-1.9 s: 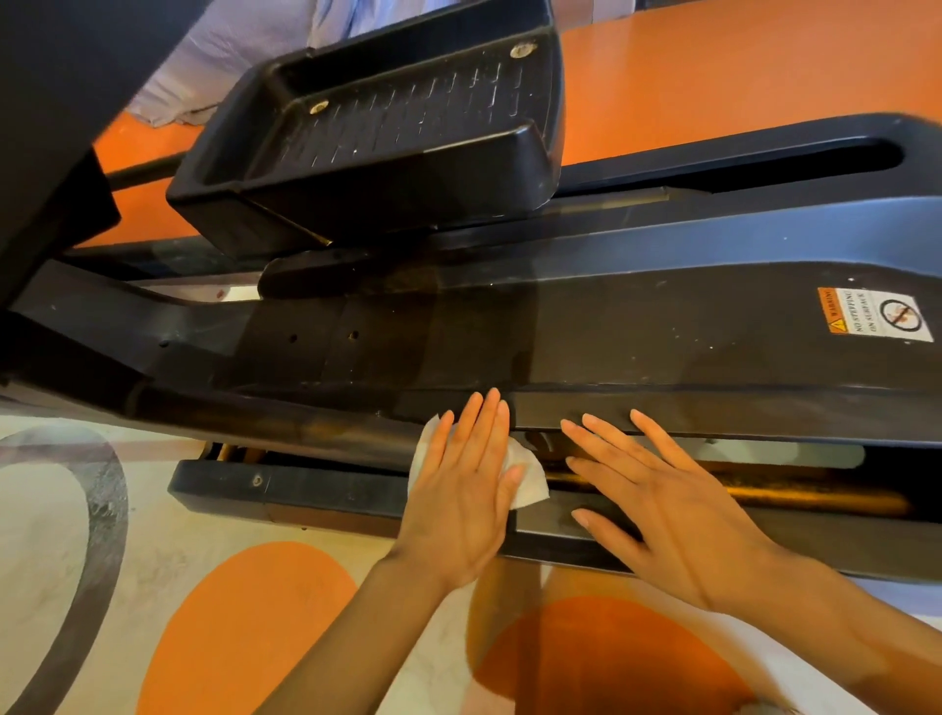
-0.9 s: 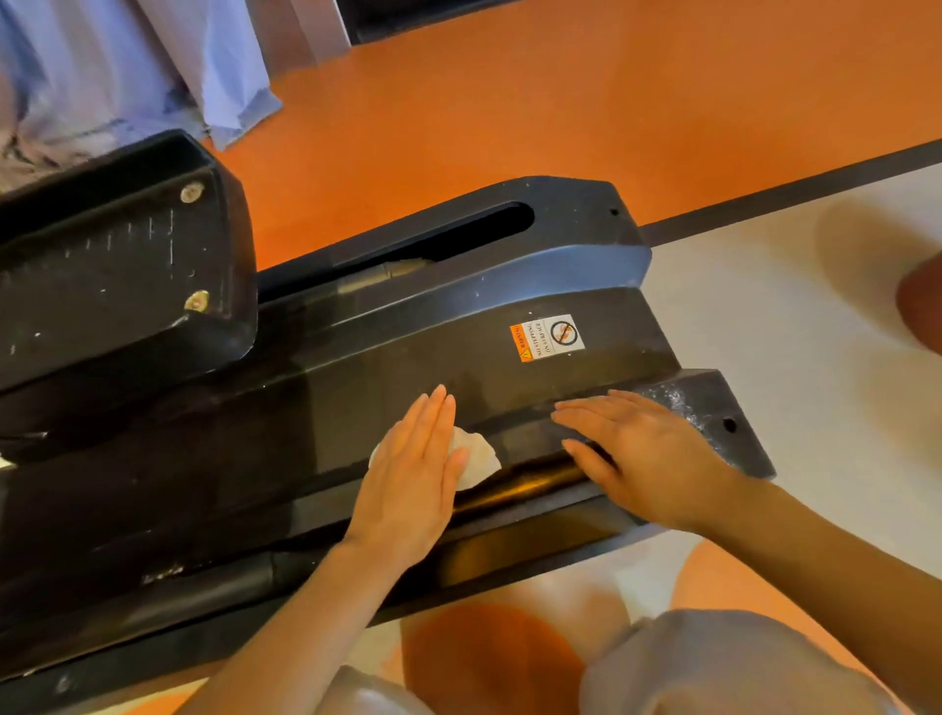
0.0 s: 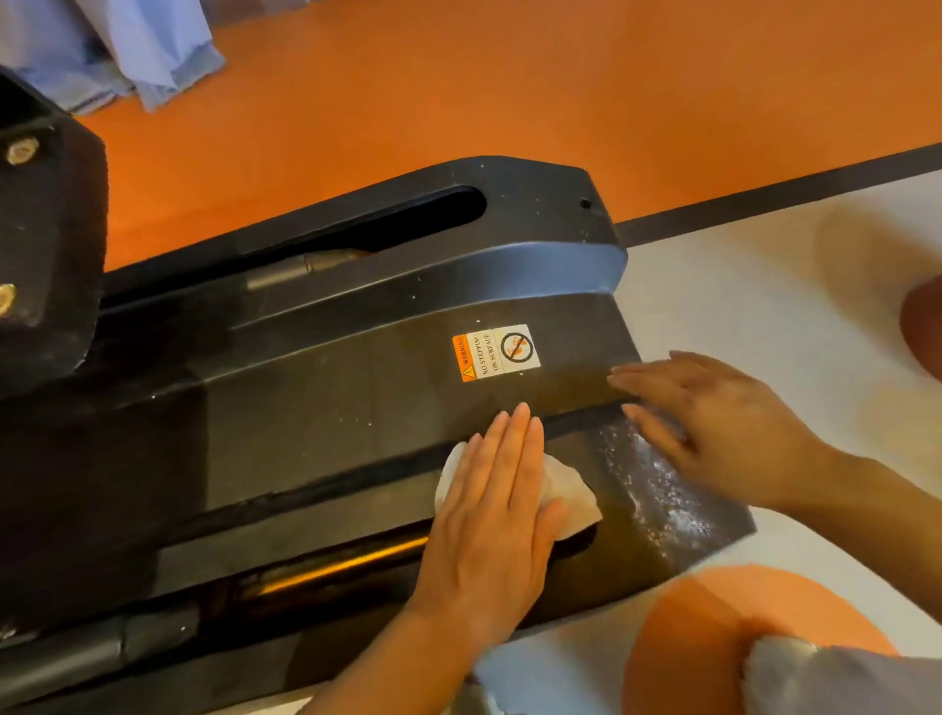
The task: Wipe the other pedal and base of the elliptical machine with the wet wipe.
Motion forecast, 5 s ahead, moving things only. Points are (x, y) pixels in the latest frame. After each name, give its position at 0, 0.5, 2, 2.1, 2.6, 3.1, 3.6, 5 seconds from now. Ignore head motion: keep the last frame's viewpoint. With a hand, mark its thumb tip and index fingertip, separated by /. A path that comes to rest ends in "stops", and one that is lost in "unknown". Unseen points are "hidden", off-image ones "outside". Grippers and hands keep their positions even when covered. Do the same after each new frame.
white wet wipe: (523, 491) (558, 470) (596, 472) (601, 462) (609, 466) (594, 466) (604, 462) (636, 451)
left hand: (553, 484)/(533, 426) (620, 481)/(579, 428) (640, 529)/(563, 424) (627, 527)/(553, 428) (628, 529)/(569, 437) (621, 525)/(552, 433) (636, 537)/(555, 434) (633, 526)/(555, 435)
right hand: (633, 405)/(613, 383) (708, 399)/(683, 375) (639, 458)/(622, 452) (650, 449)/(633, 437) (637, 462)/(607, 390) (601, 483)/(574, 426) (611, 475)/(576, 420) (635, 489)/(618, 411)

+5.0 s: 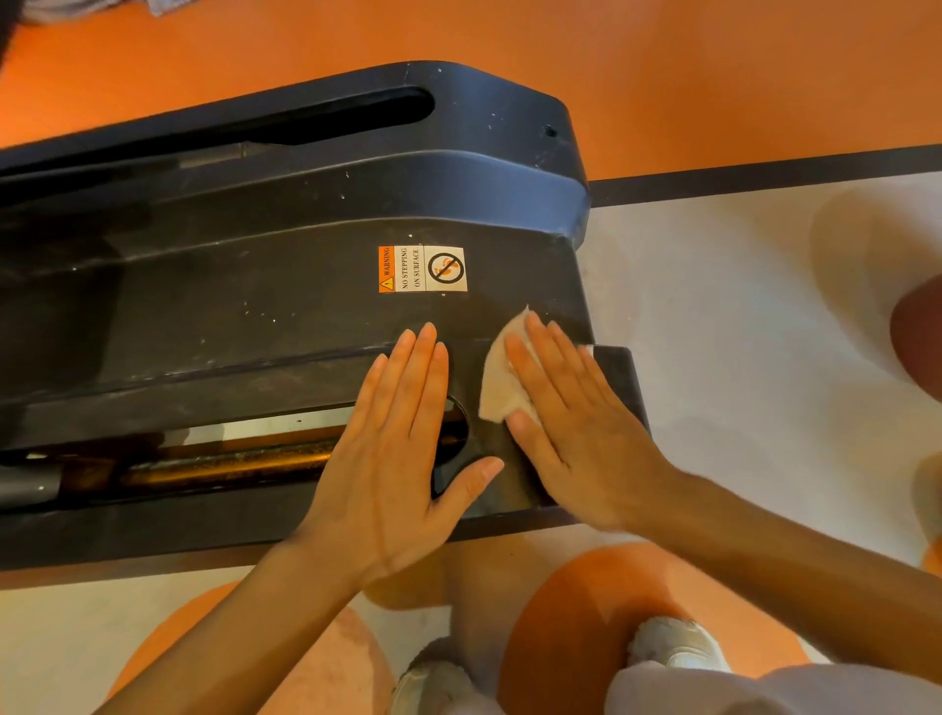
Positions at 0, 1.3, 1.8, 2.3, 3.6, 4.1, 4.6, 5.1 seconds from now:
white wet wipe: (523, 369) (562, 447) (561, 383) (571, 375) (628, 444) (572, 372) (557, 452) (511, 472)
left hand: (498, 444)/(444, 344) (490, 435)/(445, 343) (487, 433)/(447, 343) (488, 434)/(446, 344) (488, 434)/(448, 343) (488, 436)/(445, 344) (486, 432)/(445, 343) (471, 426)/(441, 345)
right hand: (512, 408)/(514, 325) (554, 488)/(551, 406) (560, 415)/(563, 339) (564, 398)/(582, 327) (638, 484)/(635, 405) (565, 398)/(562, 330) (537, 494)/(529, 416) (496, 516)/(483, 436)

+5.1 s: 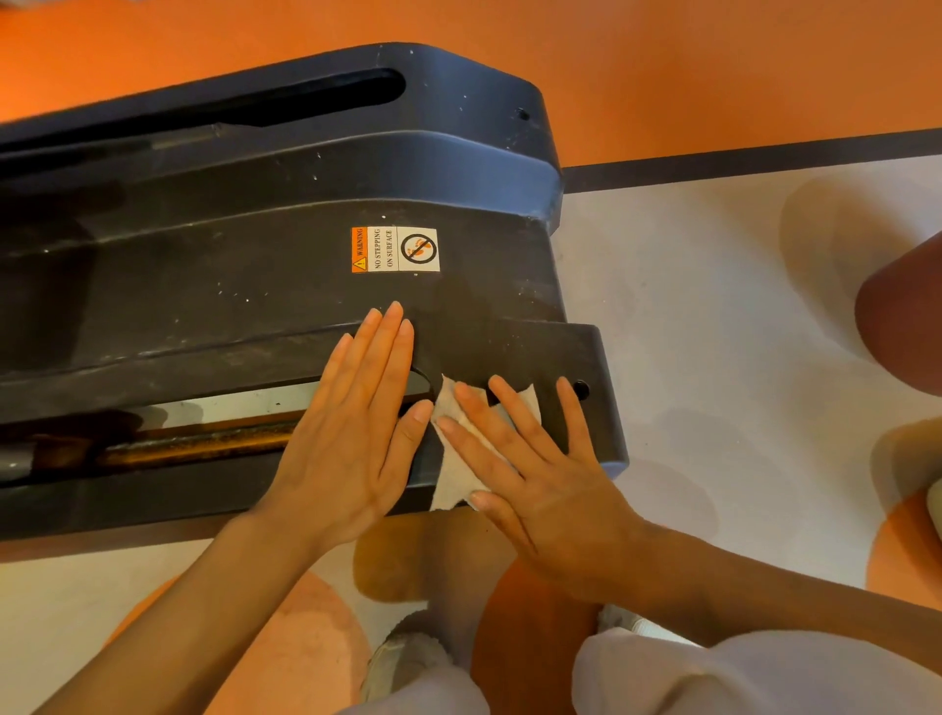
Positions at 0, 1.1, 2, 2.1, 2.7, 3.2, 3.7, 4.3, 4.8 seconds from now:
white wet wipe: (478, 442) (517, 403) (580, 352) (581, 369) (482, 400) (606, 305) (893, 114) hidden hidden
left hand: (435, 395)/(409, 319) (438, 391)/(412, 317) (438, 390)/(413, 322) (437, 391)/(412, 321) (467, 356)/(445, 298) (578, 309)/(553, 275) (940, 146)/(822, 126) unknown
right hand: (463, 485)/(451, 409) (495, 440)/(496, 360) (569, 363)/(593, 308) (576, 388)/(595, 326) (488, 420)/(448, 374) (595, 338)/(574, 269) (935, 68)/(819, 79) unknown

